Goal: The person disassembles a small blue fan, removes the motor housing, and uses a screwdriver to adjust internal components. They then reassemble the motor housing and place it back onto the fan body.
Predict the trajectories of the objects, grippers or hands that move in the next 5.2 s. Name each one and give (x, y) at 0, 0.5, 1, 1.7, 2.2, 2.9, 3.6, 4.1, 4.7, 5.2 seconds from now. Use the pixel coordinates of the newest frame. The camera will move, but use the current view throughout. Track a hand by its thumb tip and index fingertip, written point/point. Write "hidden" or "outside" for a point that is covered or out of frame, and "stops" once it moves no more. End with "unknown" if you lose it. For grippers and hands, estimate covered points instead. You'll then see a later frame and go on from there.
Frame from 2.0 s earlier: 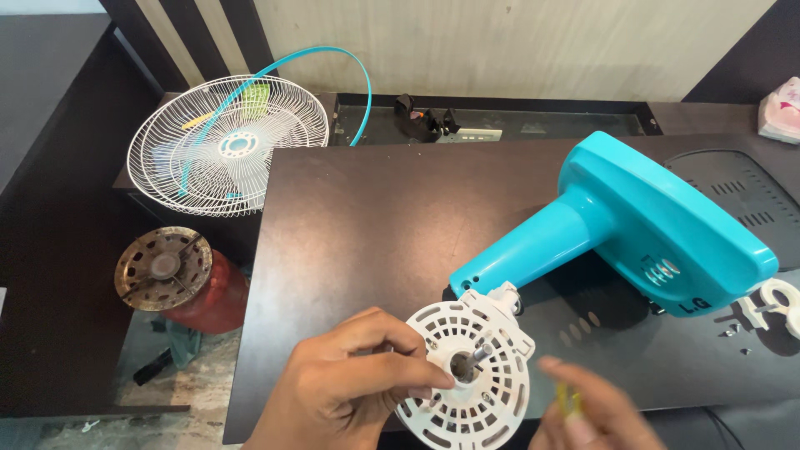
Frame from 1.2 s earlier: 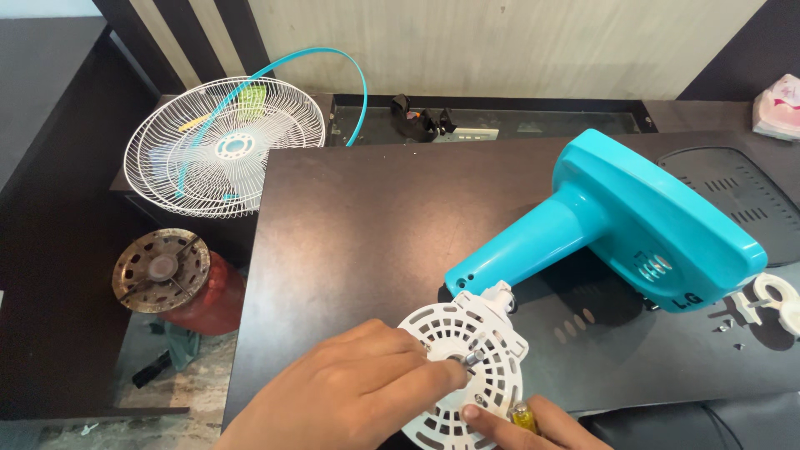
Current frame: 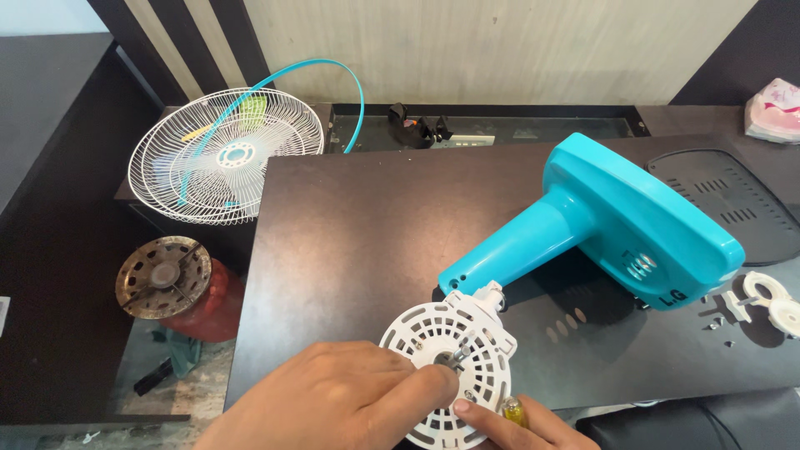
white fan motor housing: (446, 371) (444, 373) (443, 374) (444, 374) (442, 372) (440, 372) (447, 366) (456, 357) (452, 367) (451, 364)
yellow screwdriver: (512, 411) (511, 411) (511, 412) (512, 412) (512, 410) (512, 407) (517, 397) (541, 371) (540, 384) (536, 378)
left hand: (416, 425)/(432, 380) (419, 433)/(435, 395) (418, 437)/(422, 403) (410, 438)/(413, 411) (404, 436)/(404, 405) (393, 421)/(404, 397) (407, 419)/(405, 372) (469, 440)/(435, 384) (468, 418)/(441, 394) (467, 419)/(443, 391)
right hand: (481, 443)/(461, 406) (481, 442)/(462, 407) (481, 439)/(462, 406) (480, 439)/(461, 408) (478, 438)/(459, 404) (479, 438)/(460, 399) (486, 429)/(470, 391) (517, 412)/(497, 370) (516, 421)/(496, 380) (508, 416)/(491, 372)

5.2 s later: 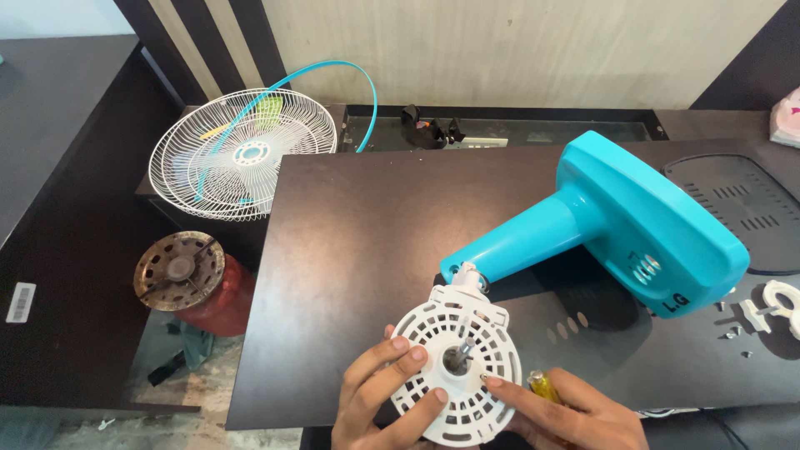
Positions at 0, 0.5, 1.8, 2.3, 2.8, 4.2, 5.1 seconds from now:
white fan motor housing: (456, 369) (454, 374) (451, 381) (443, 401) (440, 398) (441, 401) (433, 399)
yellow screwdriver: (542, 387) (615, 401) (506, 415) (461, 444) (455, 437) (450, 438) (441, 436)
left hand: (471, 423)/(447, 393) (479, 447)/(438, 393) (477, 443)/(436, 401) (475, 444)/(437, 401) (475, 446)/(438, 399) (474, 446)/(439, 403) (467, 440)/(434, 400)
right hand: (513, 425)/(496, 379) (594, 417)/(587, 358) (509, 416)/(535, 357) (454, 440)/(442, 400) (434, 436)/(429, 391) (438, 414)/(433, 378) (436, 420)/(413, 390)

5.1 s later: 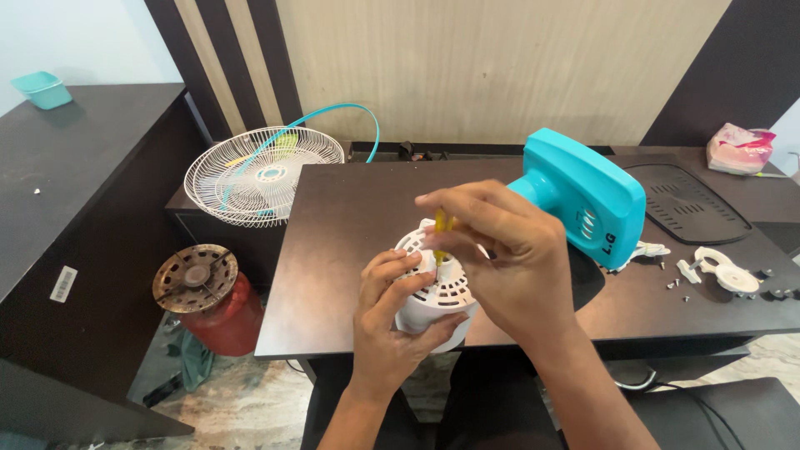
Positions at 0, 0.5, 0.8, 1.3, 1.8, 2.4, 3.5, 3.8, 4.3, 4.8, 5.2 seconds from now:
white fan motor housing: (434, 283) (441, 272) (435, 265) (445, 280) (449, 286) (454, 290) (445, 243) (452, 238) (451, 244) stops
yellow screwdriver: (441, 241) (451, 231) (445, 233) (467, 286) (468, 334) hidden (452, 250) (457, 251) (466, 251) hidden hidden
left hand: (461, 317)/(434, 278) (462, 316)/(436, 273) (463, 318)/(435, 273) (444, 303)/(437, 291) (451, 307)/(445, 298) (447, 307)/(445, 299) (459, 273)/(455, 262) (441, 261)/(443, 257) (457, 276)/(444, 267) (455, 283)/(443, 275) (455, 280)/(446, 273)
right hand: (438, 240)/(423, 197) (450, 253)/(443, 207) (451, 248)/(440, 204) (489, 291)/(469, 272) (494, 331)/(486, 314) (481, 299)/(447, 300) (465, 273)/(456, 236) (455, 291)/(447, 261) (451, 267)/(440, 239) (457, 269)/(444, 236) (467, 270)/(457, 239)

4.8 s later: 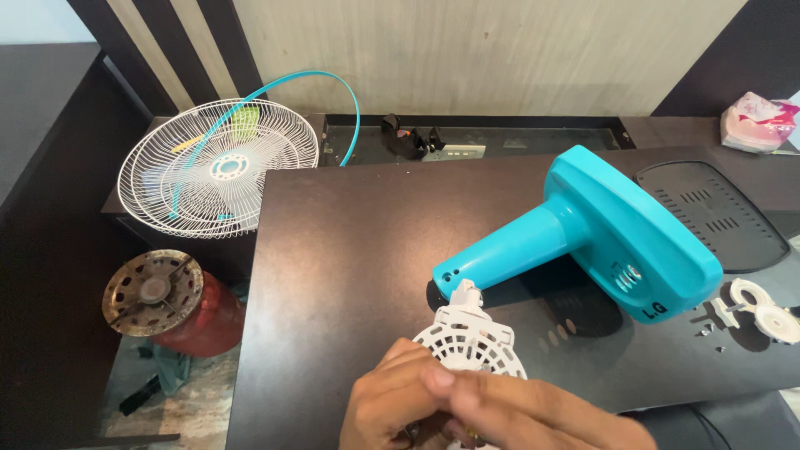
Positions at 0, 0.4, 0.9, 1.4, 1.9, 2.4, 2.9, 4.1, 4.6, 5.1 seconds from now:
white fan motor housing: (468, 359) (463, 364) (464, 372) (466, 386) (437, 380) (433, 374) (437, 326) (410, 304) stops
yellow screwdriver: hidden hidden hidden (583, 429) (647, 397) (530, 392) (482, 379) (692, 347) (677, 329) (712, 319)
left hand: (474, 419)/(458, 405) (479, 437)/(462, 404) (475, 428)/(457, 419) (472, 443)/(451, 384) (371, 376)/(377, 351) (382, 347)/(417, 337) (435, 385)/(410, 288) (429, 381)/(407, 293) stops
right hand: (486, 440)/(466, 395) outside/(489, 418) outside (572, 421)/(608, 345) (610, 382)/(627, 352) (501, 412)/(519, 324) (447, 392)/(458, 337) (658, 330)/(675, 321) (643, 314)/(670, 311) (702, 304)/(719, 299)

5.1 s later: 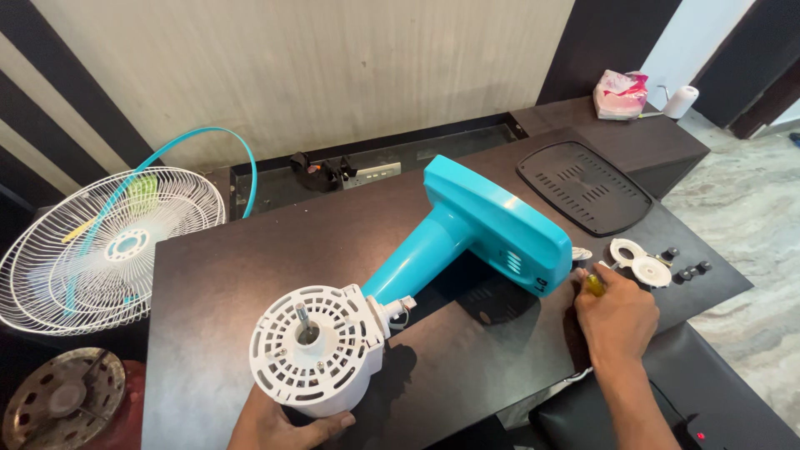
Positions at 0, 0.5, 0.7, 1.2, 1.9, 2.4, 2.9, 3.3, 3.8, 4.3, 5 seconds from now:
white fan motor housing: (314, 347) (321, 348) (322, 354) (357, 407) (341, 393) (342, 389) (335, 373) (327, 362) (318, 349) stops
yellow screwdriver: (594, 285) (601, 309) (574, 343) (434, 368) (443, 351) (415, 387) (394, 381) (389, 370) (395, 303) (332, 306) (315, 318)
left hand: (345, 421)/(315, 339) (346, 419)/(309, 337) (342, 423)/(309, 339) (351, 435)/(318, 347) (339, 423)/(303, 335) (341, 423)/(304, 333) (338, 430)/(303, 332) (335, 429)/(297, 330) (333, 421)/(281, 324) stops
right hand: (582, 274)/(596, 266) (588, 281)/(595, 284) (542, 308)/(549, 310) (395, 365)/(378, 356) (391, 347)/(385, 346) (390, 381)/(371, 365) (373, 372)/(362, 355) (375, 366)/(345, 343) (384, 310)/(379, 284) (330, 313)/(327, 281) (321, 322)/(294, 272)

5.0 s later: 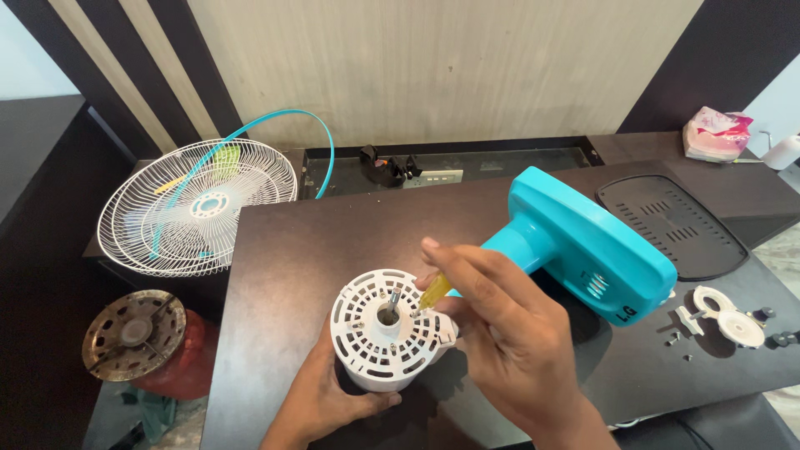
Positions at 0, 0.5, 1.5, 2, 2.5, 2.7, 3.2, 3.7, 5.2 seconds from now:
yellow screwdriver: (435, 291) (431, 290) (426, 294) (424, 287) (429, 284) (425, 287) (422, 274) (411, 276) (427, 269)
right hand: (434, 298)/(429, 244) (431, 302)/(420, 259) (436, 303)/(419, 265) (421, 299)/(416, 250) (425, 292)/(415, 247) (437, 284)/(422, 253) (422, 275)/(412, 239) (420, 281)/(405, 249) (409, 290)/(414, 245)

